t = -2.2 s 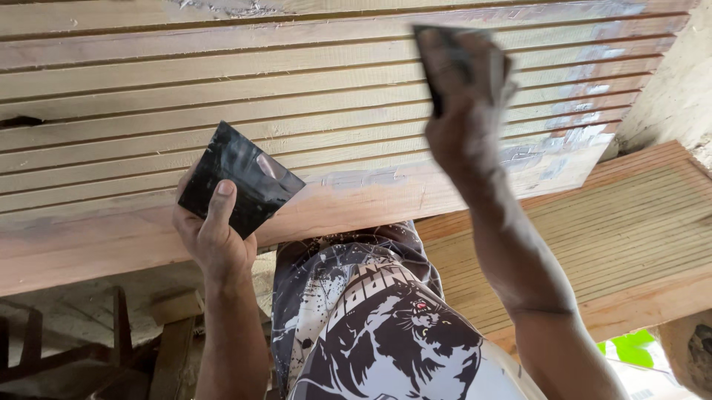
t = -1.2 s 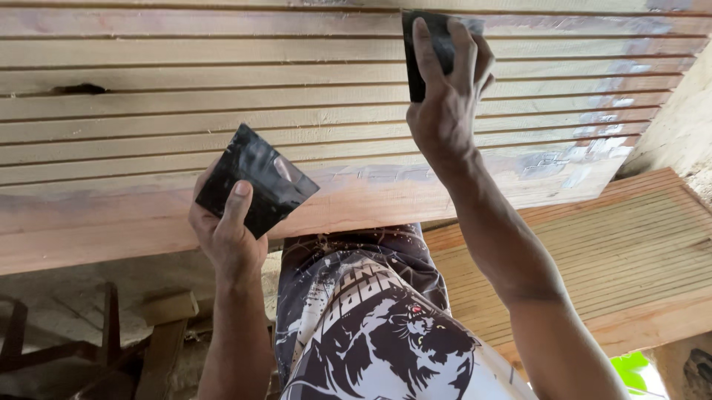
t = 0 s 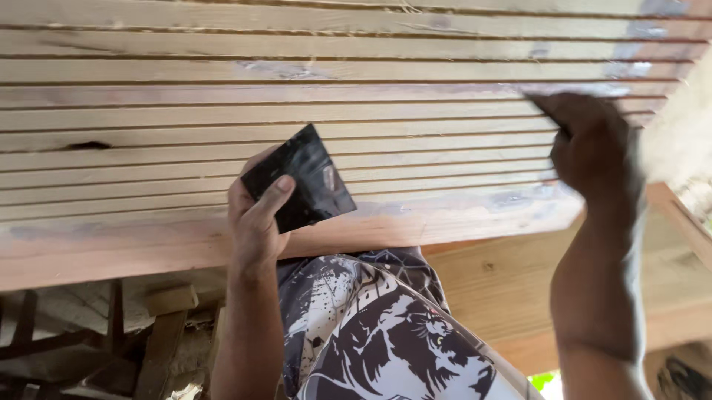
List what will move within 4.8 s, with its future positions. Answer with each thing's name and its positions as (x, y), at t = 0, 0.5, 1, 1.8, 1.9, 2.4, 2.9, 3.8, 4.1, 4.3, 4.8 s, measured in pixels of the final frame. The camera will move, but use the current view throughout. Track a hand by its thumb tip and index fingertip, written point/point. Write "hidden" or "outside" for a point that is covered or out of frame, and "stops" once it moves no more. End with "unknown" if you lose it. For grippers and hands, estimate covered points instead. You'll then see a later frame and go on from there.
black square putty scraper: (299, 181) (267, 178) (286, 179) (279, 182) (278, 181) (284, 180) (315, 179) (317, 178) (360, 170) (367, 179) (328, 138)
black square putty scraper: (554, 111) (586, 72) (563, 81) (529, 86) (523, 83) (472, 144) (474, 130) (502, 128) (447, 202) (434, 199) (472, 137)
left hand: (288, 179)/(286, 151) (259, 176)/(256, 152) (275, 179)/(272, 156) (269, 181)/(264, 156) (268, 181)/(264, 157) (273, 178)/(268, 154) (306, 176)/(303, 152) (314, 174)/(310, 147) (355, 159)/(363, 143) (369, 167)/(375, 153) (314, 133)/(319, 106)
right hand: (559, 126)/(520, 93) (615, 95)/(572, 79) (605, 91)/(555, 76) (573, 90)/(521, 81) (567, 87)/(516, 78) (465, 145)/(451, 118) (465, 150)/(467, 109) (488, 138)/(494, 110) (440, 210)/(429, 192) (420, 225)/(409, 209) (459, 148)/(456, 118)

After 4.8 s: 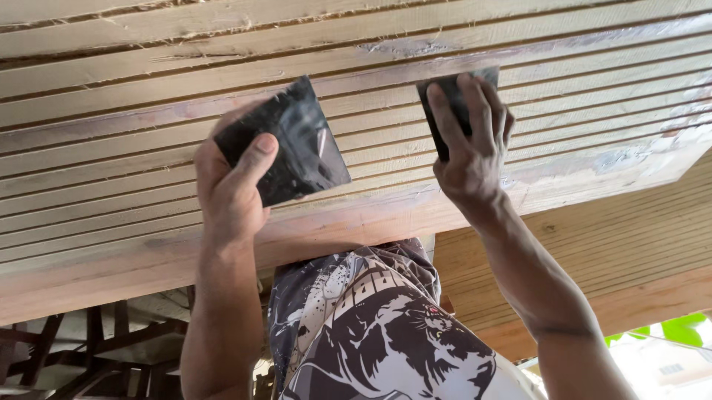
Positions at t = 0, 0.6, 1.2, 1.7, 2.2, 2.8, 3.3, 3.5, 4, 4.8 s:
black square putty scraper: (284, 143) (303, 152) (302, 155) (298, 156) (296, 157) (291, 157) (296, 160) (291, 164) (315, 198) (191, 181)
black square putty scraper: (457, 111) (450, 102) (444, 97) (435, 101) (420, 103) (491, 104) (402, 112) (348, 180) (391, 185) (394, 124)
left hand: (265, 141)/(272, 114) (288, 147)/(294, 125) (291, 151)/(294, 130) (286, 151)/(289, 130) (283, 154)/(286, 133) (276, 154)/(279, 131) (279, 155)/(283, 132) (284, 160)/(293, 136) (288, 192)/(310, 158) (179, 198)/(178, 178)
right hand: (449, 126)/(433, 95) (439, 108)/(426, 80) (437, 112)/(420, 76) (434, 122)/(415, 75) (418, 126)/(398, 86) (480, 113)/(477, 70) (394, 123)/(387, 88) (334, 203)/(335, 176) (385, 197)/(381, 173) (388, 135)/(359, 111)

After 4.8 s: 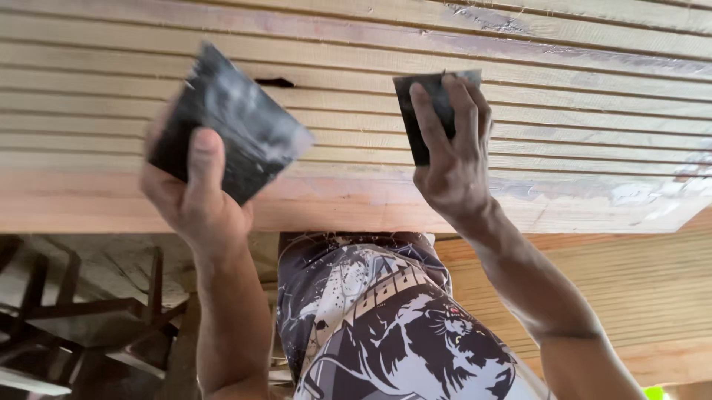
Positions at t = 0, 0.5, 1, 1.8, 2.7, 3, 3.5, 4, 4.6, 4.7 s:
black square putty scraper: (227, 128) (277, 125) (277, 126) (296, 124) (282, 118) (287, 115) (290, 115) (298, 108) (386, 159) (393, 163)
black square putty scraper: (437, 114) (476, 90) (493, 88) (475, 80) (473, 92) (470, 95) (629, 105) (499, 99) (434, 200) (456, 191)
left hand: (212, 143)/(211, 122) (260, 130)/(256, 106) (259, 127)/(253, 102) (280, 124)/(276, 103) (267, 116)/(263, 94) (269, 116)/(266, 92) (274, 112)/(272, 91) (284, 109)/(281, 91) (375, 148)/(393, 125) (376, 157)/(396, 133)
right hand: (425, 125)/(410, 92) (469, 102)/(465, 60) (477, 90)/(476, 58) (466, 90)/(463, 53) (460, 97)/(461, 62) (460, 98)/(462, 62) (601, 130)/(607, 78) (510, 107)/(501, 75) (387, 235)/(422, 220) (409, 225)/(447, 187)

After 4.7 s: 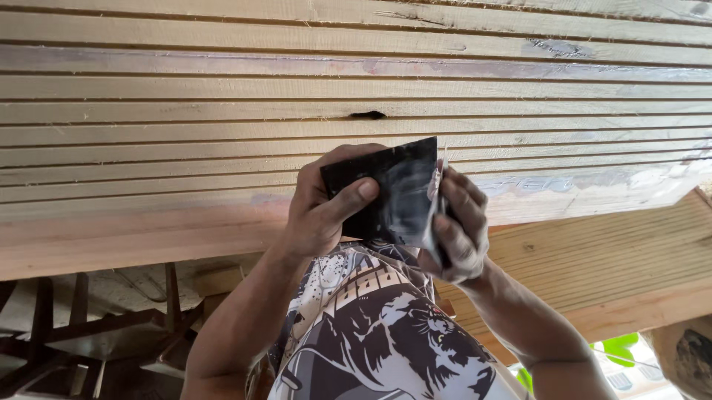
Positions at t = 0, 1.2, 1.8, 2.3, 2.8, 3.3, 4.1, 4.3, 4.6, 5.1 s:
black square putty scraper: (382, 192) (259, 156) (263, 150) (270, 153) (275, 152) (366, 190) (312, 141) (216, 108) (248, 130) (254, 122)
black square putty scraper: (442, 217) (441, 116) (472, 104) (477, 112) (433, 106) (414, 230) (382, 201) (439, 152) (444, 113) (462, 103)
left hand: (364, 189)/(383, 161) (243, 163)/(233, 133) (248, 154)/(236, 127) (256, 154)/(243, 127) (262, 157)/(253, 131) (351, 183)/(366, 156) (293, 145)/(289, 108) (207, 132)/(198, 99) (232, 131)/(220, 106) (239, 131)/(227, 103)
right hand: (401, 248)/(432, 217) (430, 123)/(424, 91) (460, 108)/(457, 80) (467, 107)/(466, 80) (433, 125)/(432, 79) (374, 243)/(403, 240) (383, 209)/(360, 190) (412, 163)/(408, 134) (433, 126)/(430, 86) (456, 115)/(450, 79)

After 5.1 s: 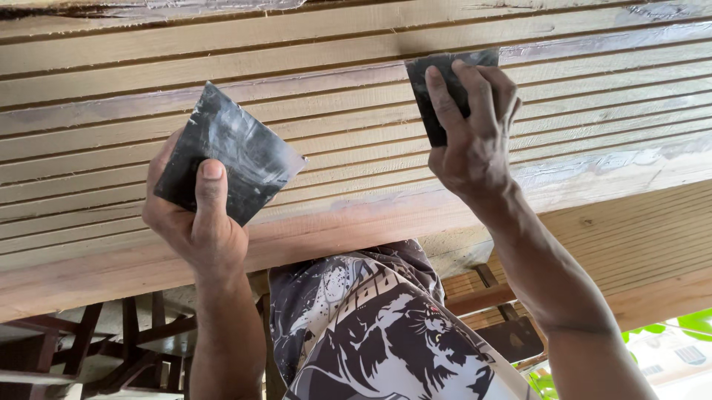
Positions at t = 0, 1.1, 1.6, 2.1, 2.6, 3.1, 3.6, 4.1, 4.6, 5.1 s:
black square putty scraper: (227, 154) (251, 158) (245, 162) (242, 159) (234, 156) (221, 148) (223, 158) (343, 208) (387, 274) (412, 303)
black square putty scraper: (452, 94) (421, 112) (414, 109) (440, 102) (427, 105) (423, 104) (429, 113) (392, 257) (481, 271) (450, 266)
left hand: (210, 167)/(201, 140) (237, 169)/(226, 140) (232, 173)/(218, 142) (225, 170)/(215, 140) (218, 165)/(209, 140) (204, 157)/(199, 133) (211, 156)/(210, 130) (328, 201)/(339, 162) (375, 279)/(394, 235) (410, 299)/(418, 270)
right hand: (449, 107)/(433, 72) (407, 126)/(402, 89) (410, 130)/(394, 92) (422, 121)/(421, 81) (423, 121)/(404, 82) (424, 122)/(413, 77) (432, 140)/(412, 86) (406, 255)/(391, 259) (503, 277)/(500, 244) (468, 282)/(428, 208)

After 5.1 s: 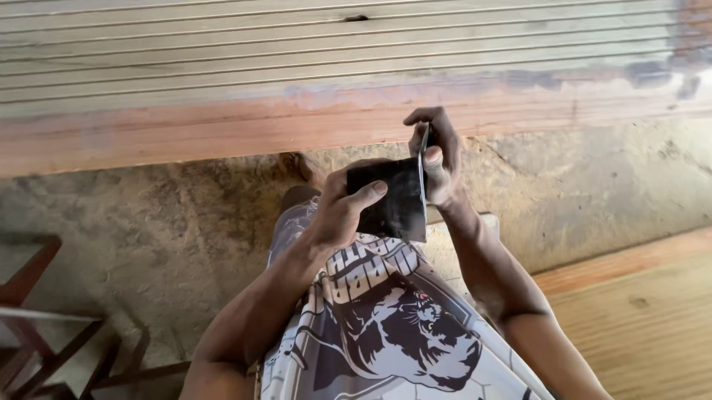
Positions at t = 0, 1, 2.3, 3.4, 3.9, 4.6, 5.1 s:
black square putty scraper: (387, 199) (297, 202) (255, 170) (223, 197) (192, 171) (236, 136) (243, 94)
black square putty scraper: (424, 163) (353, 167) (297, 105) (251, 166) (356, 133) (399, 86) (399, 119)
left hand: (385, 185)/(396, 175) (290, 191)/(299, 178) (232, 166)/(235, 152) (211, 197)/(207, 179) (175, 180)/(167, 173) (227, 133)/(223, 126) (234, 97)/(227, 83)
right hand: (434, 155)/(412, 123) (331, 172)/(358, 141) (289, 111)/(298, 83) (276, 184)/(231, 183) (352, 126)/(347, 117) (386, 76)/(389, 73) (411, 136)/(392, 109)

